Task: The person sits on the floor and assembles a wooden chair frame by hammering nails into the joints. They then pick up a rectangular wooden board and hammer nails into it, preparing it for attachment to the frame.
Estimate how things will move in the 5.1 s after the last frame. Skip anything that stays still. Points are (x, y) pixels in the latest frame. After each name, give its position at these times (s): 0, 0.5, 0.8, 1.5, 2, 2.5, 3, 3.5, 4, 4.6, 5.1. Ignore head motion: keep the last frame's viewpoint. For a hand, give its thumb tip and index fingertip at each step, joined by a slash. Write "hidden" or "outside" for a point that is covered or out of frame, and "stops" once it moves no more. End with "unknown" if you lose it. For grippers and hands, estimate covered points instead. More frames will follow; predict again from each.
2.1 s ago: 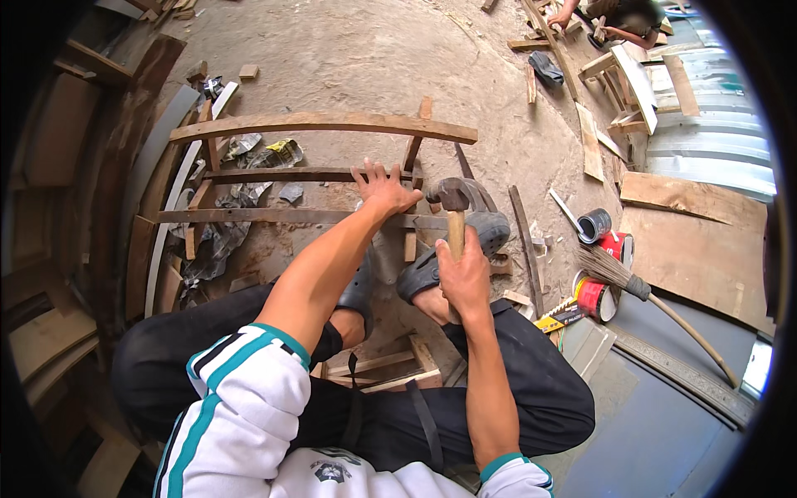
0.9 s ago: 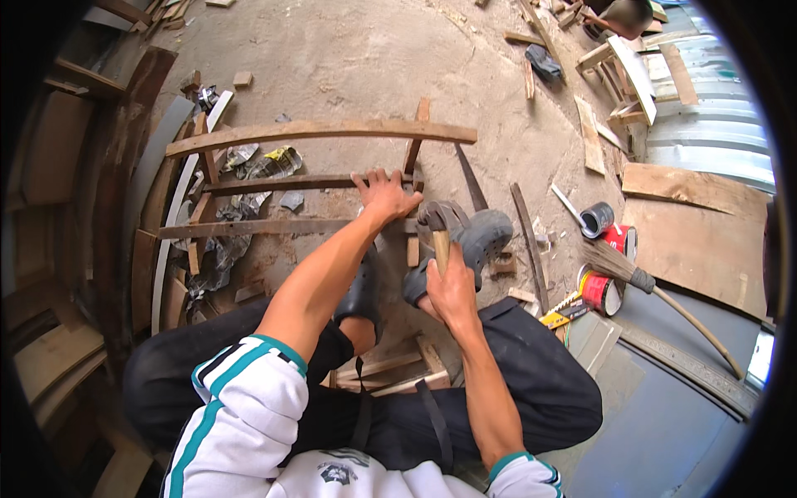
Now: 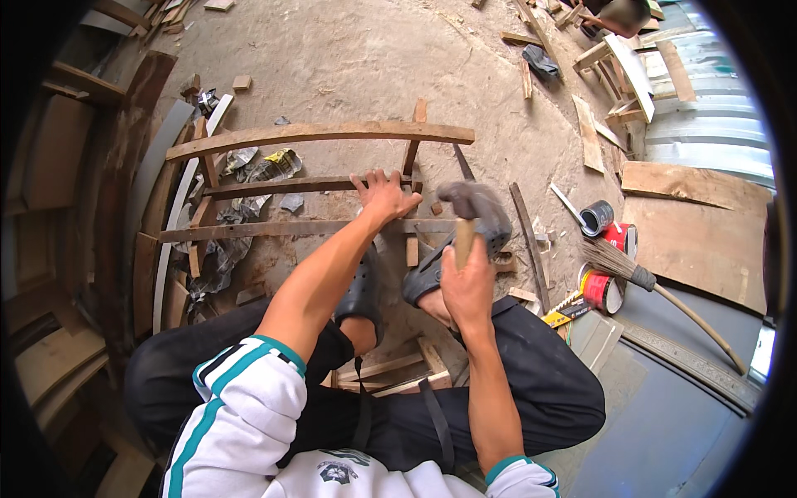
claw hammer with wooden handle: (464, 230) (455, 250) (461, 244) (445, 255) (441, 252) (490, 321) (482, 285) (482, 258) (481, 268) stops
left hand: (420, 198)/(393, 174) (420, 198)/(394, 175) (419, 196)/(393, 174) (420, 198)/(394, 175) (416, 196)/(389, 174) (409, 194)/(404, 179) (400, 246)/(403, 203) (399, 247)/(401, 212) (389, 238)/(375, 206) (340, 212)/(313, 227) (237, 194)/(206, 183)
right hand: (448, 249)/(464, 238) (433, 265)/(447, 254) (437, 260)/(453, 245) (427, 270)/(443, 257) (428, 269)/(442, 261) (470, 325)/(477, 321) (468, 290)/(469, 293) (483, 268)/(486, 261) (487, 242)/(498, 233) (433, 205)/(440, 223) (380, 232)/(398, 196)

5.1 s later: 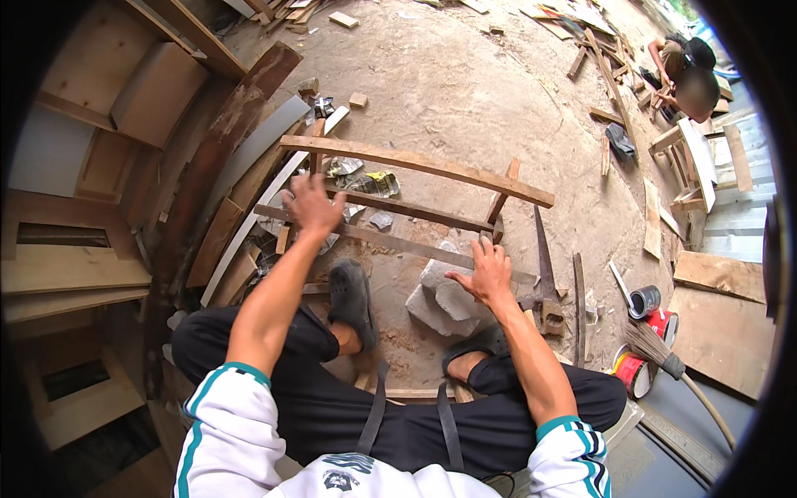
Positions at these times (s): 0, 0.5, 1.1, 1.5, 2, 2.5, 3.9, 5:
wooden chair frame: (408, 209) (431, 189) (440, 183) (444, 178) (438, 188) (445, 216) (401, 172) (426, 168)
left hand: (336, 196)/(310, 177) (330, 200)/(320, 203) (359, 182)/(337, 161) (364, 186)/(344, 173) (363, 179)/(349, 170) (421, 236)/(393, 220) (315, 192)/(314, 212) (188, 319)/(187, 319)
right hand: (455, 266)/(477, 239) (511, 245)/(512, 226) (509, 209)/(532, 198) (509, 212)/(526, 202) (508, 210)/(527, 198) (529, 315)/(545, 306) (431, 241)/(446, 222) outside/(457, 493)

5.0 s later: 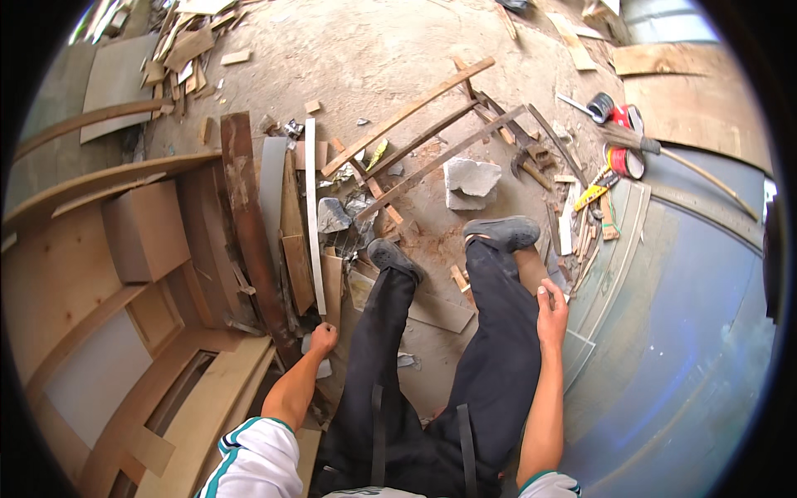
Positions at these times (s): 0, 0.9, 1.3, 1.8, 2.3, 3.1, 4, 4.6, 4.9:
wooden chair frame: (421, 139) (443, 147) (445, 171) (423, 181) (413, 179) (419, 186) (413, 176) (408, 171) (408, 171)
small wooden stool: (528, 268) (528, 268) (528, 268) (528, 268) (501, 274) (509, 281) (508, 280) (508, 268) (508, 268)
left hand: (336, 323)/(332, 326) (384, 201)/(362, 200) (413, 210)/(392, 217) (409, 232)/(393, 241) (425, 230)/(412, 240) (431, 226)/(415, 234) (434, 221)/(419, 218) (507, 303)/(513, 290) (511, 313)/(521, 299)
right hand: (543, 289)/(545, 282) (459, 387)/(459, 386) (473, 360)/(474, 360) (464, 300)/(464, 296) (485, 280)/(513, 286) (478, 275)/(508, 281) (474, 278)/(505, 269) (516, 336)/(523, 334) (510, 351)/(519, 350)

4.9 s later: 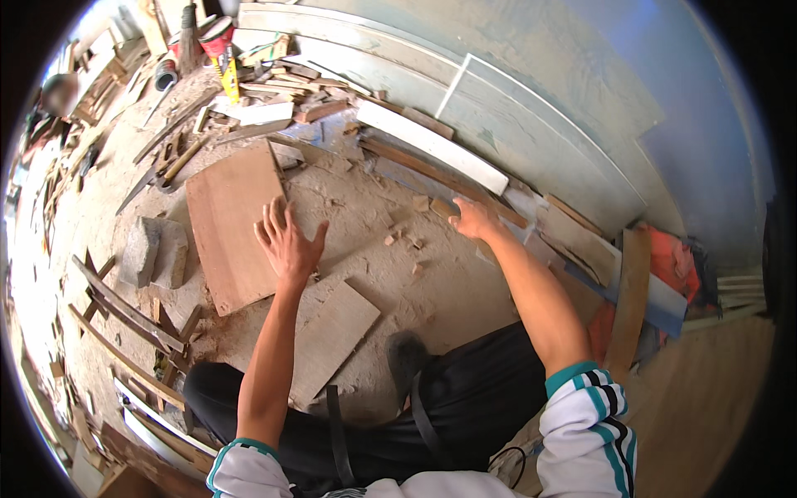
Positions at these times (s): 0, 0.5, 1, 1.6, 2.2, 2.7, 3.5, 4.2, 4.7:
light brown rectangular board: (331, 339) (331, 339) (331, 339) (331, 339) (330, 327) (352, 332) (202, 306) (167, 446) (215, 424)
wider grey-brown rectangular board: (575, 296) (575, 296) (575, 296) (553, 304) (526, 321) (437, 306) (138, 102) (89, 369) (156, 436)
left hand: (321, 220)/(287, 200) (306, 218)/(288, 192) (433, 268)/(423, 237) (379, 311)/(362, 293) (333, 334)/(302, 315) (350, 335)/(331, 320) (187, 308)/(179, 290) (151, 459)/(157, 460) (194, 439)/(204, 439)
right hand: (452, 220)/(458, 201) (532, 340)/(542, 324) (551, 329)/(565, 313) (552, 299)/(564, 268) (536, 329)/(545, 306) (453, 314)/(466, 271) unknown

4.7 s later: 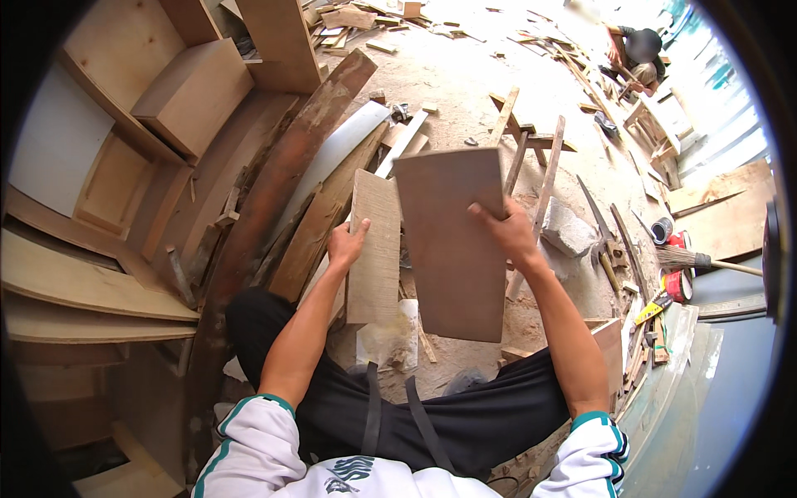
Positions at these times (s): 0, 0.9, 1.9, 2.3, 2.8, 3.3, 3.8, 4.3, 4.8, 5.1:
small wooden stool: (598, 349) (598, 349) (598, 349) (598, 349) (598, 349) (598, 349) (598, 349) (598, 349) (598, 349) (572, 371)
light brown rectangular board: (374, 249) (370, 258) (375, 265) (391, 272) (421, 295) (430, 300) (426, 307) (442, 326) (564, 329) (576, 306)
wider grey-brown rectangular board: (455, 243) (416, 277) (397, 274) (373, 263) (381, 301) (387, 311) (404, 305) (423, 298) stops
left hand: (369, 221)/(359, 227) (364, 243)/(355, 250) (383, 245)/(374, 255) (387, 266)/(355, 245) (397, 289)/(385, 284) (408, 308)/(383, 310) (377, 267)/(352, 268) (367, 255)/(367, 262) (532, 289)/(527, 302) (531, 252)/(521, 270)
right hand: (470, 210)/(476, 198) (431, 292)/(442, 273) (387, 263)/(405, 251) (385, 311)/(403, 292) (473, 328)/(477, 336) (459, 318)/(478, 308) (437, 304)/(454, 293) (445, 325)/(463, 319) (595, 315)/(588, 316) (601, 338)/(617, 334)

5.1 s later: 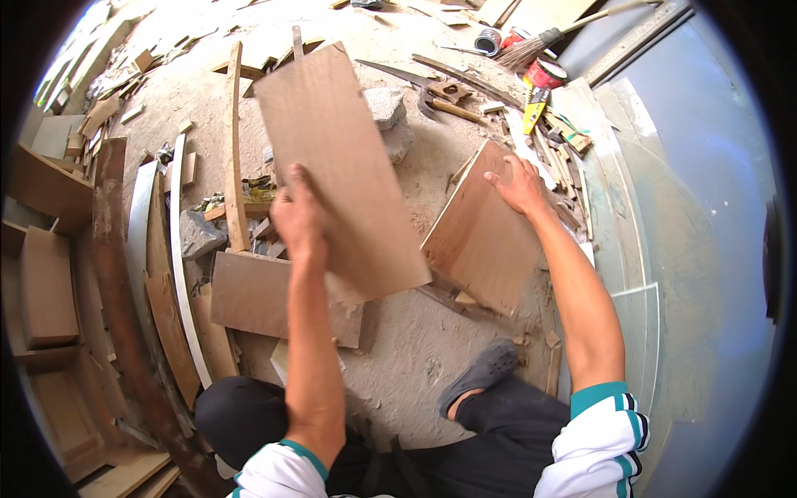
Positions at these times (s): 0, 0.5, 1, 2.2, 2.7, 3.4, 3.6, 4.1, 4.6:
wooden chair frame: (255, 137) (255, 137) (255, 137) (288, 99) (282, 102) (264, 58) (283, 45) stops
small wooden stool: (486, 230) (480, 253) (497, 236) (463, 210) stops
light brown rectangular board: (342, 174) (325, 159) (355, 144) (168, 184) (190, 236) (154, 168) (139, 133) (239, 65) (357, 142)
left hand: (296, 166)/(314, 190) (285, 141)/(286, 179) (319, 137)/(323, 174) (92, 147)/(103, 224) (108, 256)/(155, 293) (94, 178)/(119, 212) (79, 126)/(89, 176) (200, 36)/(179, 79) (331, 122)/(314, 147)
right hand: (485, 175)/(504, 157) (466, 213)/(464, 172) (476, 216)/(474, 176) (321, 141)/(294, 119) (306, 149)/(291, 140) (273, 109)/(260, 92) (325, 86)/(319, 77) (388, 84)/(383, 81) (448, 117)/(451, 114)

